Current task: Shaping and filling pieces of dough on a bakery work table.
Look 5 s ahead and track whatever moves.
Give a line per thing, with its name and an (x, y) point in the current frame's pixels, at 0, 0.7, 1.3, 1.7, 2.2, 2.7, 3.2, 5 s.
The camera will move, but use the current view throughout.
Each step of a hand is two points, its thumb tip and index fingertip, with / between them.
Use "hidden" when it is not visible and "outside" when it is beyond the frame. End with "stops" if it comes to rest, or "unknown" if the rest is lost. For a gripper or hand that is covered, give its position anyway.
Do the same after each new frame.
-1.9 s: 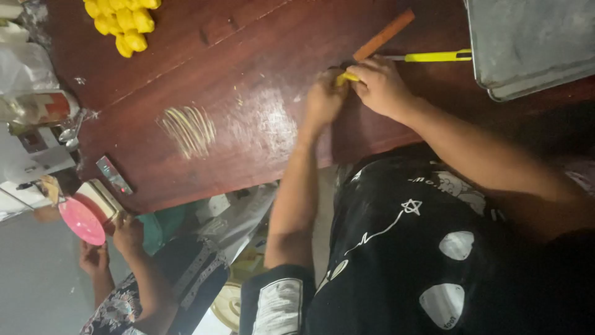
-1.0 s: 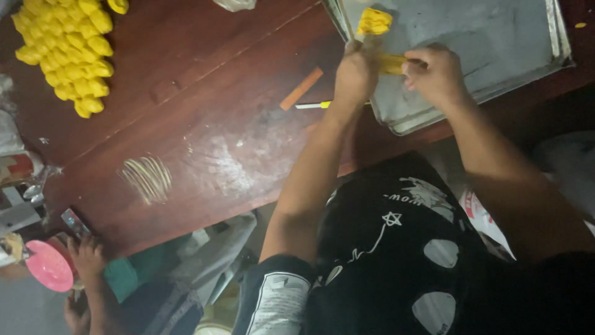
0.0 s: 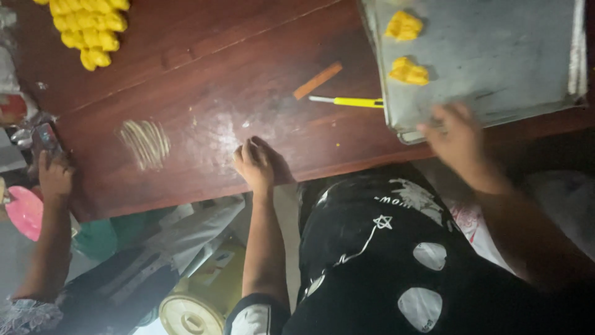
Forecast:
yellow dough piece: hidden hidden (144, 85) (264, 116) (260, 110) (264, 106) (280, 95) (295, 118)
yellow utility knife: (351, 101) (348, 70) (290, 96) (274, 80) stops
left hand: (259, 149)/(247, 139) (234, 125)/(208, 115) (145, 94)/(133, 89) (243, 108)/(255, 104) (257, 111)/(257, 102) (254, 103)/(258, 93) (258, 95)/(277, 81) (290, 114)/(287, 115)
right hand: (419, 124)/(433, 113) (374, 77)/(380, 66) (321, 118)/(325, 106) (276, 112)/(277, 110) outside outside (286, 102)/(282, 74) (302, 98)/(300, 97)

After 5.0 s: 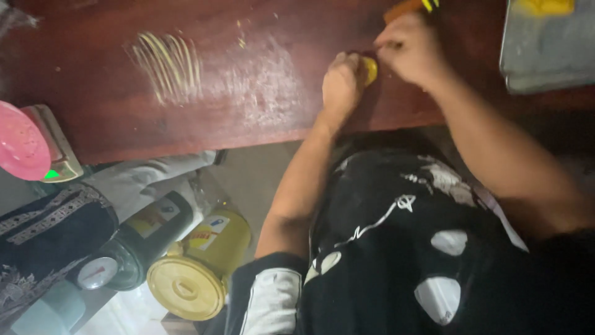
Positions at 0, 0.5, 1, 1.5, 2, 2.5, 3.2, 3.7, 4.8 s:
yellow dough piece: (367, 71) (372, 79) (376, 88) (373, 92) (371, 95) (373, 88) (365, 91) (370, 92) (376, 66)
yellow utility knife: (429, 5) (434, 21) (489, 91) (492, 103) (483, 120) (420, 100) (425, 99) hidden (398, 70)
left hand: (364, 65)/(360, 65) (396, 43)/(379, 5) (362, 96)/(368, 85) (404, 66)/(392, 32) (378, 95)/(371, 67) (370, 91)/(375, 73) (362, 87)/(371, 60) (367, 99)/(355, 84) (373, 71)/(365, 72)
right hand: (385, 48)/(384, 45) (425, 31)/(428, 15) (459, 66)/(452, 64) (452, 102)/(451, 87) (440, 117)/(445, 101) (412, 109)/(399, 96) (426, 116)/(415, 99) (430, 102)/(426, 87) (394, 92)/(388, 71)

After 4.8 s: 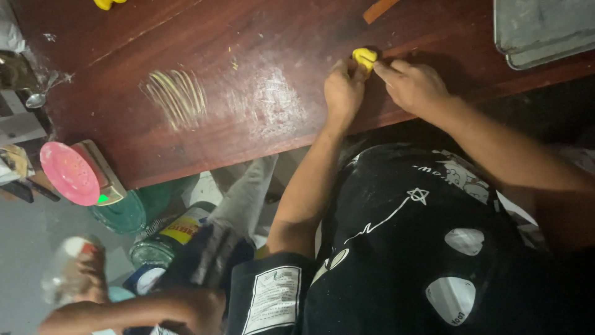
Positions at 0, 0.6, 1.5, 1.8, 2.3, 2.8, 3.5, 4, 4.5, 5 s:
yellow dough piece: (364, 60) (366, 58) (521, 47) (525, 38) (498, 47) (505, 42) (494, 94) hidden hidden hidden
yellow utility knife: (374, 62) (412, 48) (486, 22) (486, 22) (486, 22) (486, 22) (400, 93) (372, 4) stops
clump of yellow dough balls: hidden hidden hidden hidden hidden hidden hidden (103, 51) (75, 42) (151, 91)
clump of yellow dough balls: hidden hidden hidden hidden hidden hidden hidden outside outside (117, 0)
left hand: (362, 65)/(355, 67) (369, 69)/(352, 51) (508, 43)/(510, 25) (510, 30)/(517, 18) (481, 15)/(486, 7) (423, 32)/(417, 18) (331, 145)/(297, 142) (188, 86)/(141, 85) (122, 35)/(107, 32) (127, 10)/(82, 4)
right hand: (386, 81)/(376, 62) (405, 54)/(401, 33) (534, 54)/(537, 41) (534, 47)/(542, 32) (501, 64)/(522, 33) (498, 70)/(528, 25) (417, 104)/(411, 80) (339, 61)/(344, 37) (361, 75)/(374, 67) (360, 71)/(374, 70)

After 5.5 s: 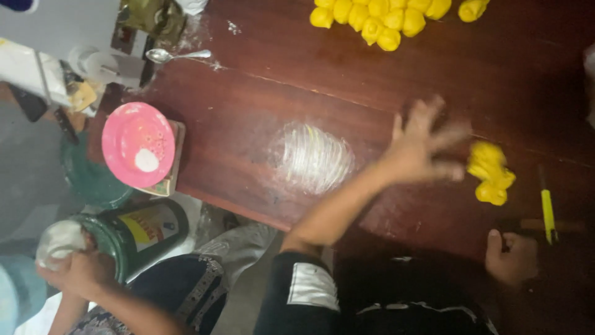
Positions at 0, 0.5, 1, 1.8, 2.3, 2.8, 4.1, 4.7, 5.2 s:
yellow dough piece: (389, 39) (418, 56) (414, 93) (362, 130) (485, 147) stops
yellow dough piece: hidden hidden hidden hidden (413, 23) (456, 188) (489, 228) (482, 267) (494, 268)
left hand: (458, 148)/(454, 103) (418, 70)/(414, 53) (415, 99)/(412, 82) (399, 138)/(400, 131) (425, 47)/(418, 20) (452, 207)/(465, 191) (492, 227)/(502, 209) (483, 273)/(479, 262) (498, 271)/(493, 261)
right hand: (493, 236)/(502, 246) (494, 234)/(505, 244) (487, 227)/(498, 236) (573, 189)/(578, 176) (538, 194)/(548, 189) (467, 202)/(466, 174) (503, 229)/(495, 213) outside outside

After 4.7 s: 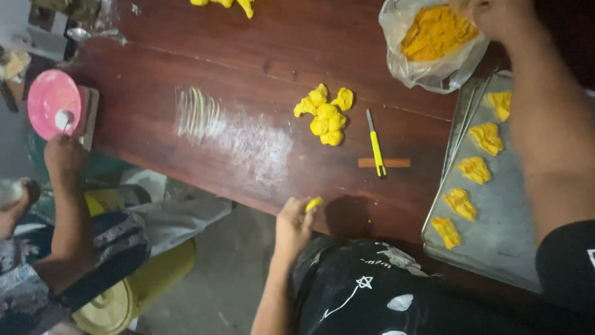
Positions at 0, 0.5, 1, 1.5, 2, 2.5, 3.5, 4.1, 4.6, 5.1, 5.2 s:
plastic bag of orange filling: (433, 39) (445, 35) (447, 44) (455, 38) (453, 42) (397, 106) hidden hidden hidden hidden hidden
yellow dough piece: (313, 204) (318, 203) (320, 203) (305, 202) (320, 197) (374, 171) (313, 211) (307, 242) (310, 215) (311, 201) (312, 208)
left hand: (313, 209)/(311, 200) (320, 205)/(319, 198) (320, 206)/(319, 199) (306, 204)/(305, 199) (316, 192)/(319, 186) (357, 157)/(379, 152) (300, 202)/(317, 193) (301, 265)/(308, 223) (303, 214)/(310, 205) (309, 203)/(310, 197) (308, 198)/(308, 195)
right hand: (468, 6)/(475, 1) outside (448, 26)/(457, 14) (470, 19)/(477, 5) (494, 16)/(495, 9) (370, 166)/(376, 160) (322, 208)/(324, 200) (321, 249)/(316, 230) (315, 216)/(315, 214) (319, 202)/(317, 201) (326, 197)/(325, 191)

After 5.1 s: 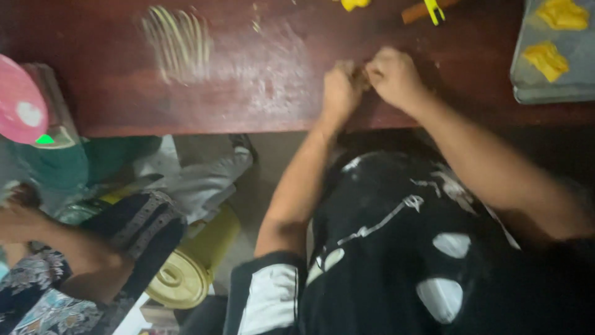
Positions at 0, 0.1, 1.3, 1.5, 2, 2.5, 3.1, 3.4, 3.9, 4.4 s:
yellow utility knife: (433, 9) (433, 9) (457, 90) (460, 107) (451, 110) (444, 110) (426, 111) (403, 93) (394, 93) (414, 90)
yellow dough piece: (364, 74) (368, 82) (373, 74) (370, 73) (362, 72) (366, 71) (364, 88) (372, 79) (372, 76) (354, 83)
left hand: (363, 76)/(362, 68) (359, 72)/(359, 68) (375, 56)/(359, 26) (408, 41)/outside (354, 57)/(356, 45) (365, 82)/(363, 65) (383, 60)/(384, 41) (361, 87)/(381, 70) (360, 85)/(387, 65) (347, 102)/(352, 86)
right hand: (374, 73)/(371, 72) (381, 61)/(379, 54) (442, 103)/(458, 80) (449, 114)/(459, 95) (440, 117)/(448, 96) (432, 116)/(437, 100) (424, 126)/(422, 109) (396, 116)/(389, 98) (401, 117)/(393, 95) (414, 114)/(414, 90)

